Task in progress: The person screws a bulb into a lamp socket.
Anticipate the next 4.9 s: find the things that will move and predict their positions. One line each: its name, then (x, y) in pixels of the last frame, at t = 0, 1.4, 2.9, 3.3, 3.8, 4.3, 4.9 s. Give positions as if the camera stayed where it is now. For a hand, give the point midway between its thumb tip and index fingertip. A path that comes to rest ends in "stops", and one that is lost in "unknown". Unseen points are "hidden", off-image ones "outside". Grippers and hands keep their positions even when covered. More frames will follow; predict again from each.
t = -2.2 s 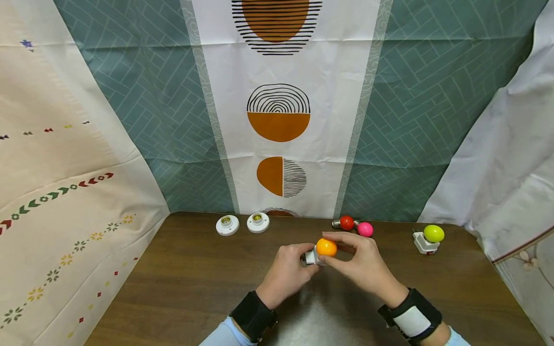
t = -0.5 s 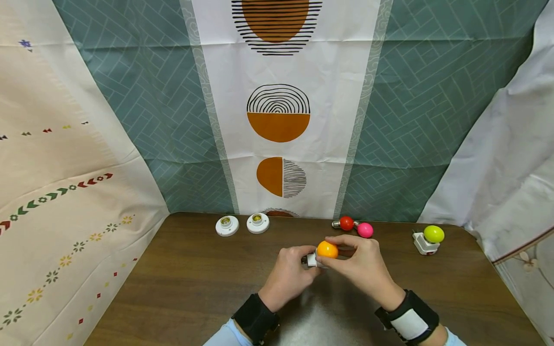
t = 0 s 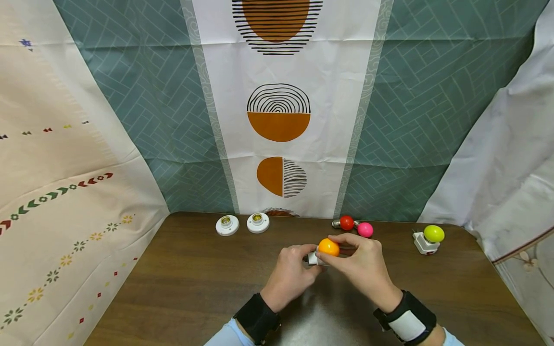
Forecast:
orange bulb: (328, 248) (325, 246) (355, 232) (374, 230) (395, 232) (403, 236) (404, 237)
square white plug-in lamp socket: (315, 259) (317, 257) (343, 240) (362, 237) (384, 236) (392, 241) (393, 245)
left hand: (320, 258) (317, 256) (299, 239) (297, 241) (294, 244) stops
right hand: (322, 249) (320, 253) (348, 237) (368, 234) (391, 234) (399, 241) (401, 243)

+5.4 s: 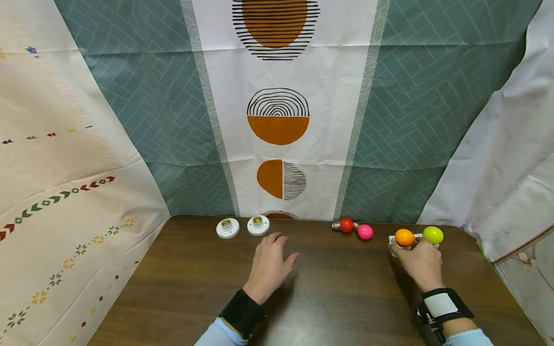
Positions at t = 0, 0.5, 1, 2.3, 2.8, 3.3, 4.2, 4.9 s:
round white lamp socket: (258, 225) (258, 225) (258, 225) (258, 225) (262, 222) (263, 221) (282, 223) (303, 241)
left hand: (290, 247) (276, 230) (272, 235) (260, 224) (258, 225) (258, 227) (279, 227) (301, 246)
right hand: (400, 246) (386, 232) (349, 250) (339, 248) (340, 250) (340, 250) (342, 246) (350, 237)

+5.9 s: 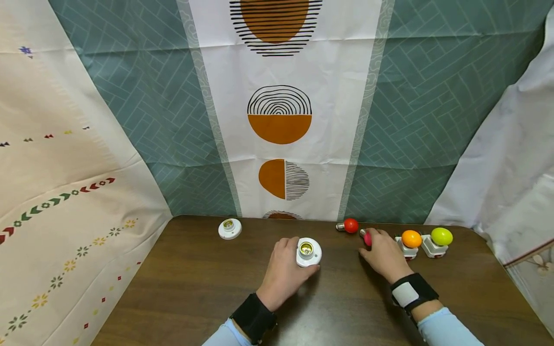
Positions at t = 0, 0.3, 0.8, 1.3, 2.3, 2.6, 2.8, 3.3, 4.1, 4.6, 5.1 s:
round white lamp socket: (308, 252) (309, 251) (310, 251) (309, 252) (314, 256) (315, 257) stops
pink bulb: (368, 238) (368, 246) (366, 247) (354, 242) (337, 245) (331, 250) (329, 252) (324, 255) (320, 253) stops
left hand: (307, 256) (308, 255) (308, 255) (308, 254) (314, 259) (316, 260) stops
right hand: (362, 241) (364, 247) (363, 245) (348, 242) (331, 245) (325, 251) (322, 253) (319, 255) (316, 251) stops

